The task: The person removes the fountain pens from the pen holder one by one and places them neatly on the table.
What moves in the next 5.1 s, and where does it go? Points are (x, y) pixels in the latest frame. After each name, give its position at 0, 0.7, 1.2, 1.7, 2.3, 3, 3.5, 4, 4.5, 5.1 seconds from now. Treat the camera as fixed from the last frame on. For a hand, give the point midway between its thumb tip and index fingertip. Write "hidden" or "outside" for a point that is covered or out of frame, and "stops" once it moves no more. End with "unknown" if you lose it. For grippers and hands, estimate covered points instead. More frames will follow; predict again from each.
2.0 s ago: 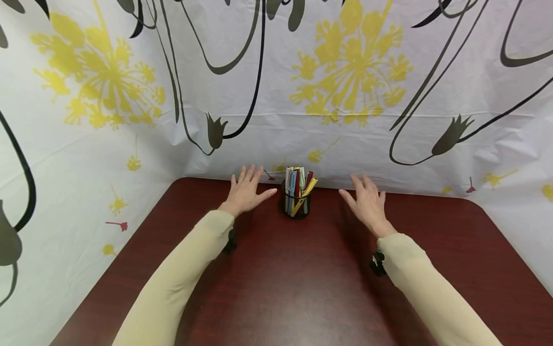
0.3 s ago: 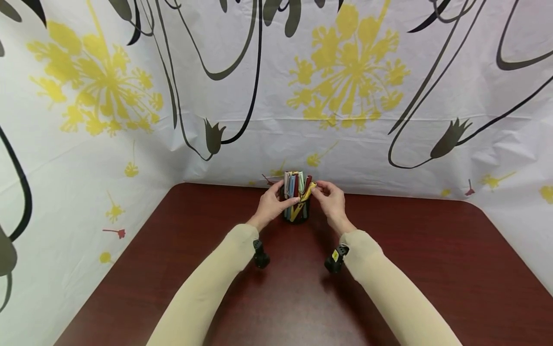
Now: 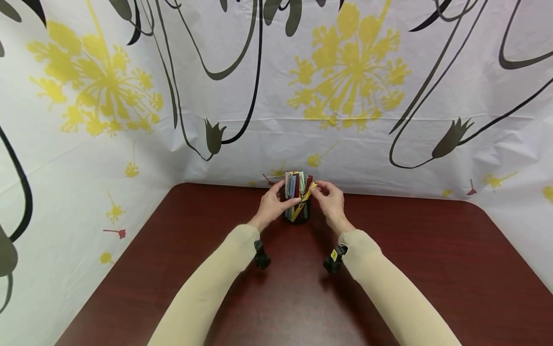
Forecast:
yellow fountain pen: (303, 202) (304, 201) (306, 196) (321, 183) (343, 186) (341, 201) (334, 202) stops
right hand: (317, 185) (316, 183) (320, 177) (342, 168) (372, 178) (367, 194) (361, 200) (361, 204) stops

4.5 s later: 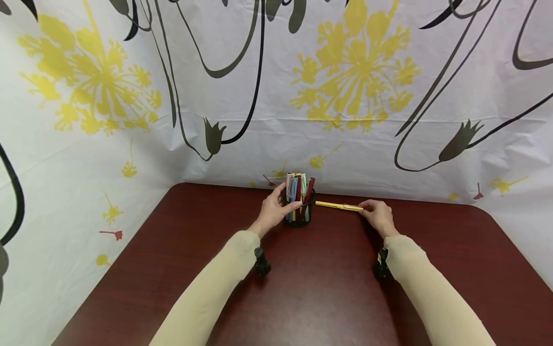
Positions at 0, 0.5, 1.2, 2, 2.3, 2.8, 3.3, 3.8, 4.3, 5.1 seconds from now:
right hand: (365, 209) (364, 207) (365, 207) (363, 208) (363, 208) (363, 208) (370, 203) (354, 189) (327, 181) (317, 180)

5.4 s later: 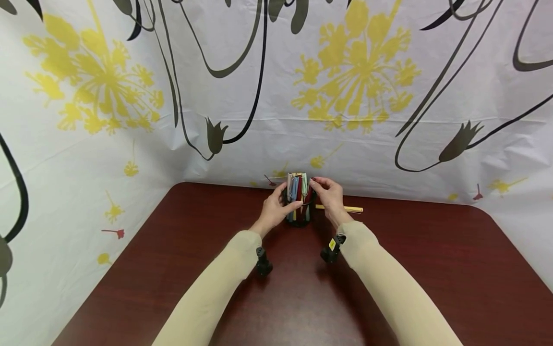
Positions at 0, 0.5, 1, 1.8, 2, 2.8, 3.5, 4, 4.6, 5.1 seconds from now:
dark red fountain pen: (307, 198) (309, 196) (312, 193) (332, 181) (345, 185) (342, 210) (340, 212) stops
right hand: (317, 180) (319, 178) (325, 173) (361, 167) (377, 176) (371, 204) (367, 208) (368, 213) (367, 215) (366, 218)

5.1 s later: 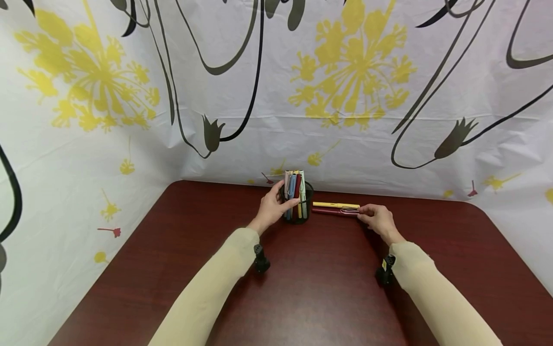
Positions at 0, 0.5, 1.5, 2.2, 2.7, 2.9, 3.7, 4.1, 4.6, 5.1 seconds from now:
right hand: (363, 215) (364, 214) (365, 215) (363, 200) (337, 184) (325, 179) (302, 178) (300, 178) stops

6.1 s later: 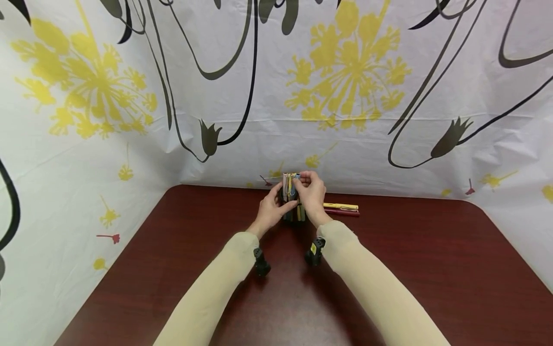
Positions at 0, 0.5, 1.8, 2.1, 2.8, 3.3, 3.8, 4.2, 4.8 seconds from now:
light blue fountain pen: (294, 193) (309, 182) (334, 215) stops
right hand: (301, 176) (333, 166) (364, 211) (362, 214) stops

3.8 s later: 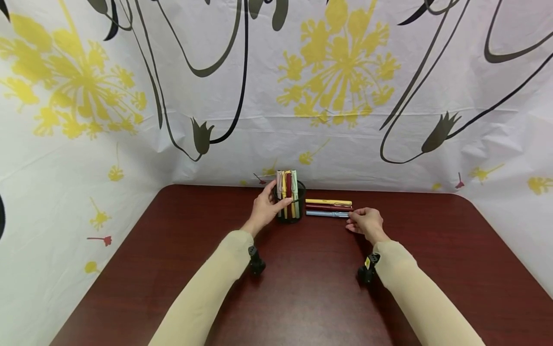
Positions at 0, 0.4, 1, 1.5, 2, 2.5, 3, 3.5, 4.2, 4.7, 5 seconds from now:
right hand: (355, 213) (355, 213) (356, 212) (356, 212) (357, 213) (356, 213) (355, 214) (355, 213) (357, 211) (363, 194) (345, 185)

